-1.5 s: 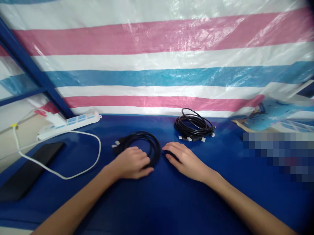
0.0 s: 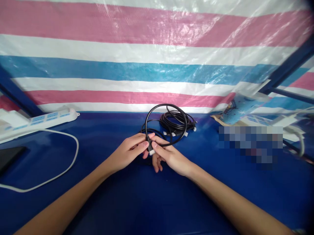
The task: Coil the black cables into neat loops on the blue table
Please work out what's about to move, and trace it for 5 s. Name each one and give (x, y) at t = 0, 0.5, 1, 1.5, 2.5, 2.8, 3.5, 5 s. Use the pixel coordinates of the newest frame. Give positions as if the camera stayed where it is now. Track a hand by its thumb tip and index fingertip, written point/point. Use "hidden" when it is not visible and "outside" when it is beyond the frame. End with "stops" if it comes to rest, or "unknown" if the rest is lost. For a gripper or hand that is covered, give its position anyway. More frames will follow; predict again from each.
black HDMI cable: (163, 128) (160, 128) (151, 128) (128, 121) (134, 143) (135, 147) (139, 150) (131, 133)
left hand: (147, 142)/(155, 138) (150, 145)/(149, 134) (144, 137)/(141, 132) (116, 119)/(112, 140) (144, 137)/(137, 150) (152, 146)/(142, 155) (154, 164)/(150, 166) (121, 123)/(122, 135)
right hand: (150, 143)/(143, 144) (149, 144)/(144, 147) (141, 153)/(143, 152) (140, 148)/(141, 139) (148, 156)/(145, 151) (150, 159)/(145, 158) (150, 149)/(148, 151) (125, 195)/(125, 146)

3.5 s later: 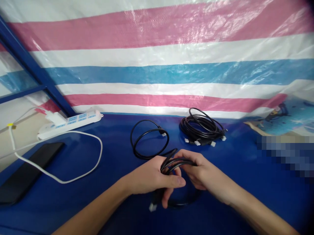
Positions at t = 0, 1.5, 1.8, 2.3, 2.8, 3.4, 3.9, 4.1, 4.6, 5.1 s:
black HDMI cable: (169, 166) (164, 149) (166, 145) (166, 147) (177, 169) (178, 174) (173, 165) (205, 149) (177, 152) (245, 93)
left hand: (186, 185)/(180, 186) (146, 132)/(148, 146) (160, 140)/(161, 150) (150, 133)/(155, 148) (166, 166)/(164, 142) (175, 179)/(153, 189) (165, 146)/(159, 162) (156, 140)/(170, 144) (190, 183)/(189, 174) (182, 163)/(182, 162)
right hand: (176, 163)/(174, 164) (153, 214)/(150, 156) (187, 150)/(177, 153) (188, 160)/(175, 144) (180, 182)/(179, 184) (187, 158)/(192, 131) (181, 152)/(177, 155) (217, 141)/(215, 139) (183, 147)/(179, 148) (216, 110)/(217, 116)

